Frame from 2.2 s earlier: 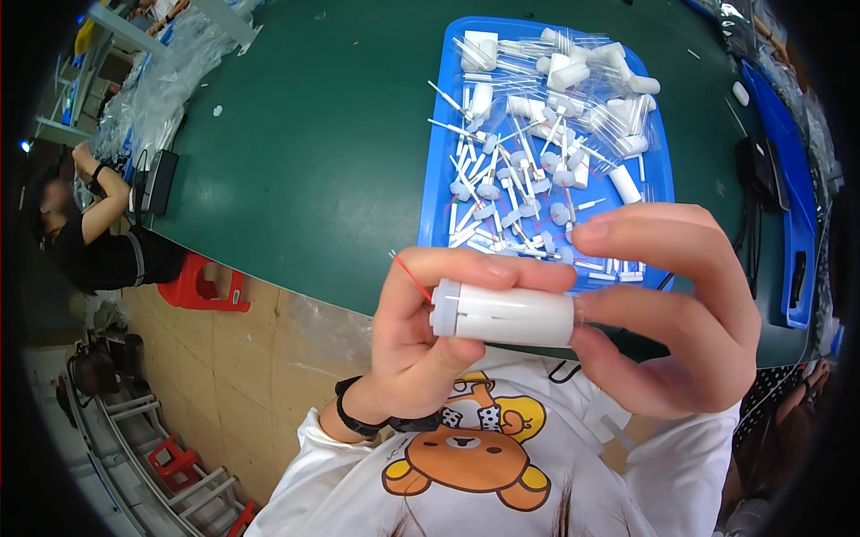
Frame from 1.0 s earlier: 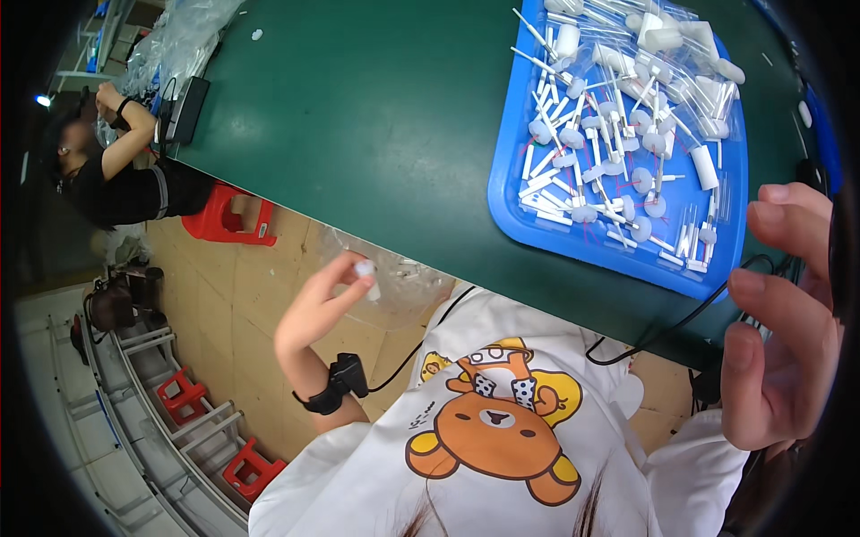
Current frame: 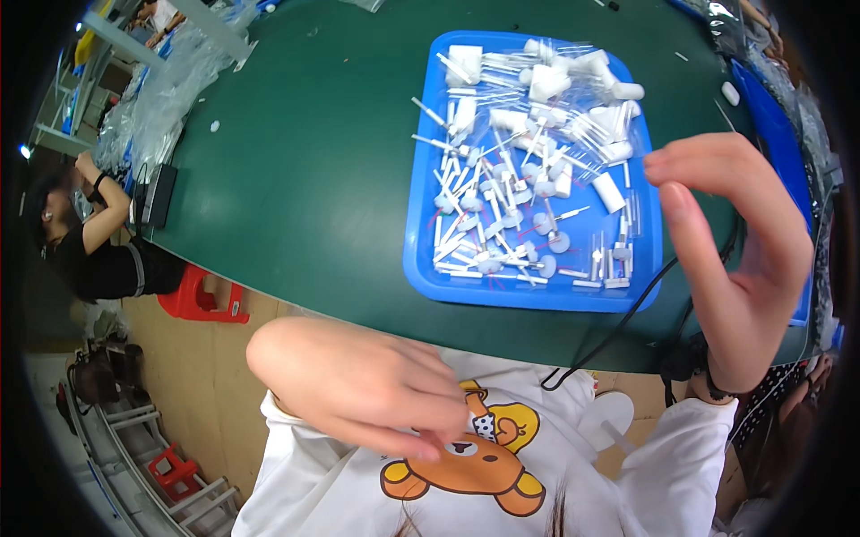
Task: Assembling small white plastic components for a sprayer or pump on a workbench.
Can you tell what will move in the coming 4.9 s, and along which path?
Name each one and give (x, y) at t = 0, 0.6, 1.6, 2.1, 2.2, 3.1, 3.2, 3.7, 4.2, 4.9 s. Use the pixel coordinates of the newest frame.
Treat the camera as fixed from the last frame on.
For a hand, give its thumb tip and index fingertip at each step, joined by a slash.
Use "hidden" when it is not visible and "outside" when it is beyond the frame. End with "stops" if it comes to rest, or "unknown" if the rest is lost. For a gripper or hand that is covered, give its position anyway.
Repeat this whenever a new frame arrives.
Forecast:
gray cap with white rod and red wires: (559, 240) hidden (601, 185) (629, 154) (625, 157) (655, 108) (634, 95) (621, 96) (615, 118) (596, 129)
white cotton sleeve: (609, 192) (609, 192) (587, 158) (574, 139) (572, 143) (553, 132) (553, 131) (553, 147) (547, 155) (557, 149)
left hand: (429, 455)/(439, 438) (486, 80)/(484, 115) (516, 120)/(516, 142) (559, 127)/(583, 122) (559, 128)/(581, 121) (549, 116)/(560, 91) (548, 115)/(561, 90) (565, 140)/(563, 106) (575, 169)/(567, 125) (575, 151)/(572, 111)
right hand: (682, 200)/(671, 186) (565, 249)/(566, 233) (606, 196)/(613, 195) (628, 131)/(627, 138) (624, 131)/(622, 138) (671, 67)/(644, 103) (667, 74)/(634, 95) (637, 100)/(607, 99) (621, 119)/(594, 110) (599, 145)/(586, 114)

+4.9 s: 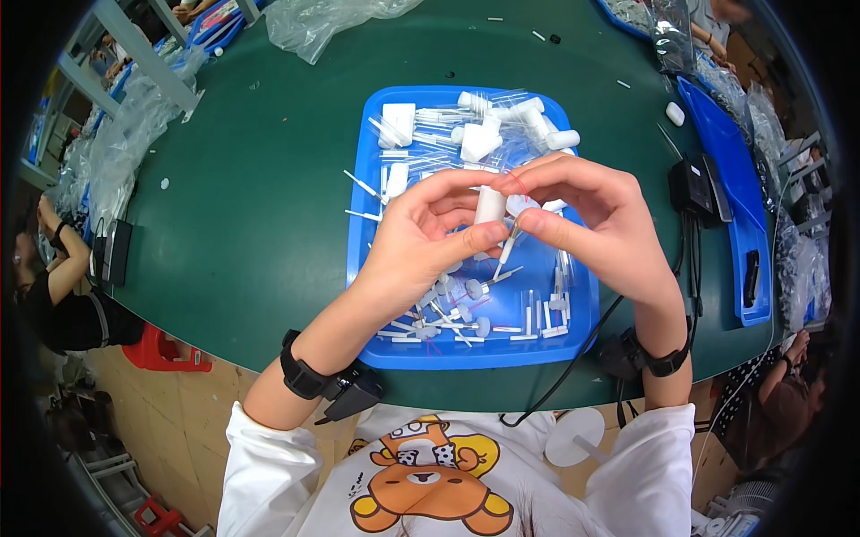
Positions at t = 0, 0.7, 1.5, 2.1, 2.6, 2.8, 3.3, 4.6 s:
gray cap with white rod and red wires: (520, 208) (510, 203) (509, 199) (511, 191) (537, 189) (533, 199) (536, 195) (562, 198)
white cotton sleeve: (489, 212) (500, 223) (503, 230) (502, 224) (541, 205) (537, 212) (543, 220) (539, 209)
clear plastic tube: hidden hidden hidden hidden hidden hidden (545, 244) (520, 216)
left hand: (501, 226)/(501, 179) (502, 226)/(510, 186) (498, 231)/(491, 203) (488, 211)/(488, 206) (436, 173)/(472, 200) (453, 186)/(470, 205) (473, 195)/(483, 195) (501, 232)/(522, 198)
right hand: (524, 223)/(512, 188) (502, 216)/(522, 197) (517, 197)/(509, 196) (514, 212)/(500, 191) (532, 208)/(551, 194) (528, 221)/(547, 204) (531, 226)/(535, 207) (532, 226)/(534, 189)

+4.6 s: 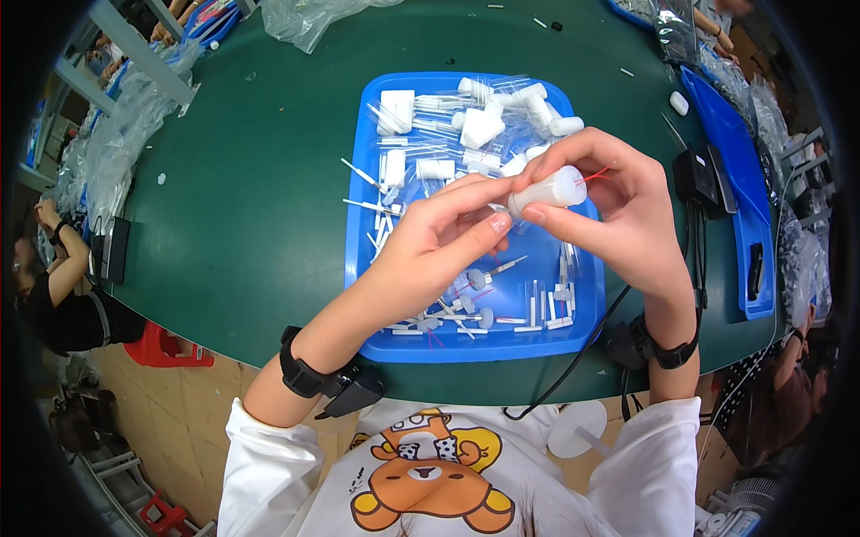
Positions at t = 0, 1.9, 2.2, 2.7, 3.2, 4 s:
gray cap with white rod and red wires: (568, 185) (503, 186) (501, 190) (482, 198) (474, 193) (469, 200)
white cotton sleeve: (544, 196) (494, 223) (492, 226) (478, 233) (469, 228) (467, 236)
clear plastic tube: (524, 204) (491, 235) (489, 238) (476, 242) (469, 237) (465, 245)
left hand: (504, 220)/(526, 185) (485, 193)/(531, 199) (486, 202)/(524, 216) (472, 205)/(516, 203) (450, 172)/(496, 200) (459, 192)/(495, 209)
right hand: (537, 214)/(539, 175) (519, 209)/(516, 181) (524, 216)/(515, 187) (507, 251)/(498, 198) (486, 275)/(482, 190) (485, 273)/(482, 210)

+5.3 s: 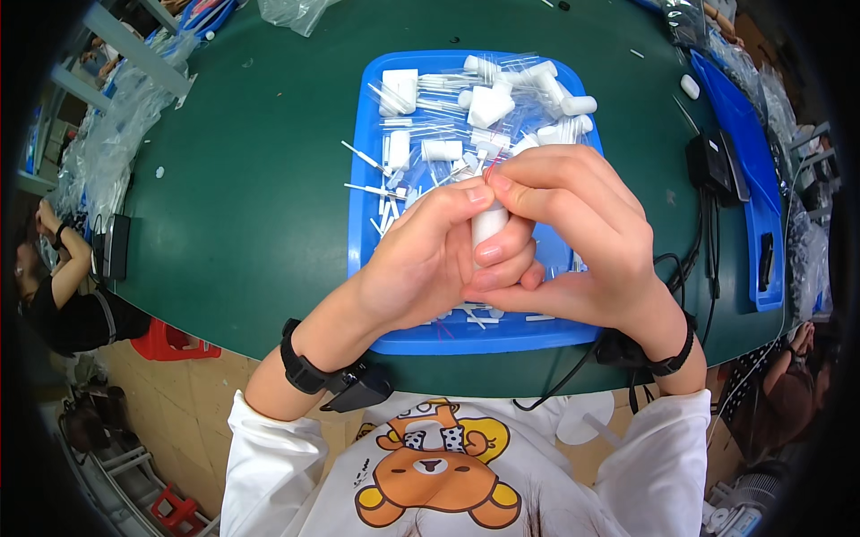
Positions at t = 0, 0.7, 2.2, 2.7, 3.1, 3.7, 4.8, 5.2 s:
gray cap with white rod and red wires: hidden (487, 167) (478, 161) (271, 382) (320, 386) (328, 382) (316, 383) (324, 382)
white cotton sleeve: (488, 226) (488, 211) (479, 209) (280, 400) (325, 396) (333, 389) (327, 397) (336, 391)
clear plastic tube: (486, 232) (489, 220) (480, 217) (282, 404) (327, 399) (334, 391) (329, 400) (338, 394)
left hand: (480, 179)/(493, 232) (455, 148)/(530, 190) (446, 157)/(521, 177) (266, 398)/(295, 381) (331, 395)/(344, 393) (341, 380)/(353, 385) (313, 387)/(329, 376) (326, 385)/(350, 389)
right hand: (494, 272)/(499, 187) (489, 261)/(501, 157) (491, 291)/(505, 150) (540, 252)/(520, 193) (548, 243)/(525, 217) (554, 381)/(563, 346) (551, 373)/(561, 348) (553, 373)/(560, 349)

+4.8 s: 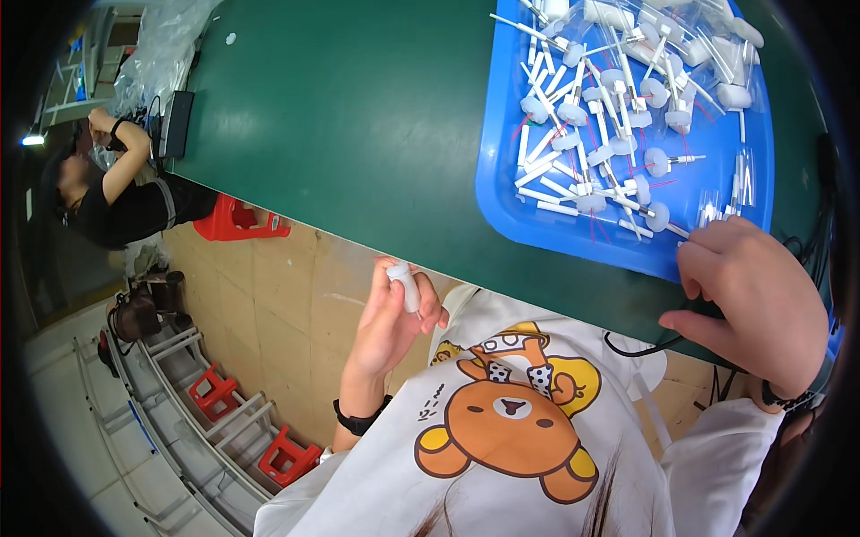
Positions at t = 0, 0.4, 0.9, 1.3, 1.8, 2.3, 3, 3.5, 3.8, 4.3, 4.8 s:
gray cap with white rod and red wires: (398, 271) (408, 272) (406, 269) (409, 272) (409, 270) (388, 266) (405, 269) (404, 295) hidden hidden hidden
white cotton sleeve: (407, 291) (421, 285) (416, 286) (414, 291) (409, 283) (396, 288) (408, 282) (401, 320) hidden hidden hidden
clear plastic tube: (408, 295) (422, 289) (418, 290) (415, 297) (409, 287) (398, 292) (409, 284) (400, 324) hidden hidden hidden
left hand: (392, 277)/(415, 265) (411, 276)/(439, 285) (410, 273)/(437, 281) (412, 284)/(432, 280) (426, 279)/(438, 276) (386, 276)/(407, 257) (399, 272)/(422, 291) (378, 288)/(464, 286) (399, 264)/(394, 266) (475, 244)/(481, 241) (425, 228)/(437, 223)
right hand: (683, 324)/(708, 297) (686, 324)/(708, 298) (685, 325)/(706, 298) (685, 324)/(709, 301) (683, 323)/(708, 299) (683, 316)/(709, 298) (683, 314)/(710, 297) stops

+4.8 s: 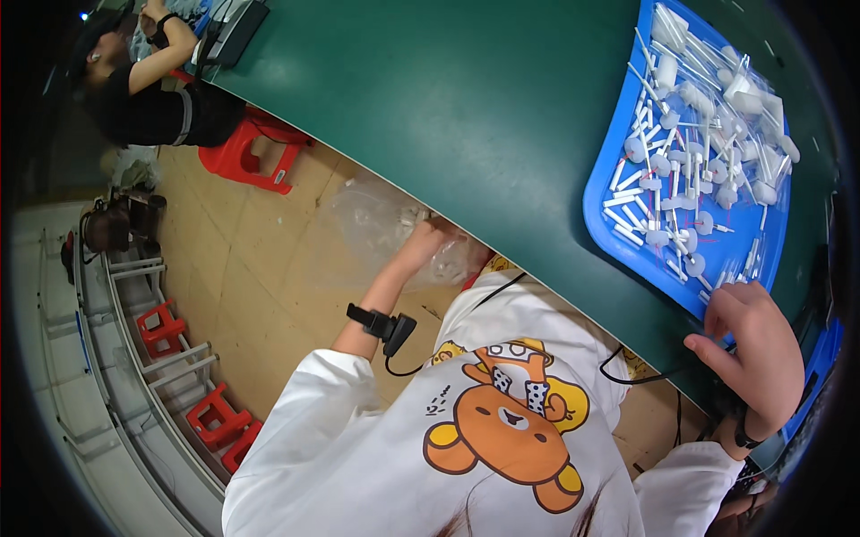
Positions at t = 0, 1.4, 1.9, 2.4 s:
left hand: (454, 223)/(464, 222) (700, 39)/(716, 76) (715, 54)/(733, 99) (720, 55)/(742, 103)
right hand: (697, 344)/(720, 335) (726, 248)/(738, 216) (809, 174)/(804, 158) (803, 157)/(792, 150)

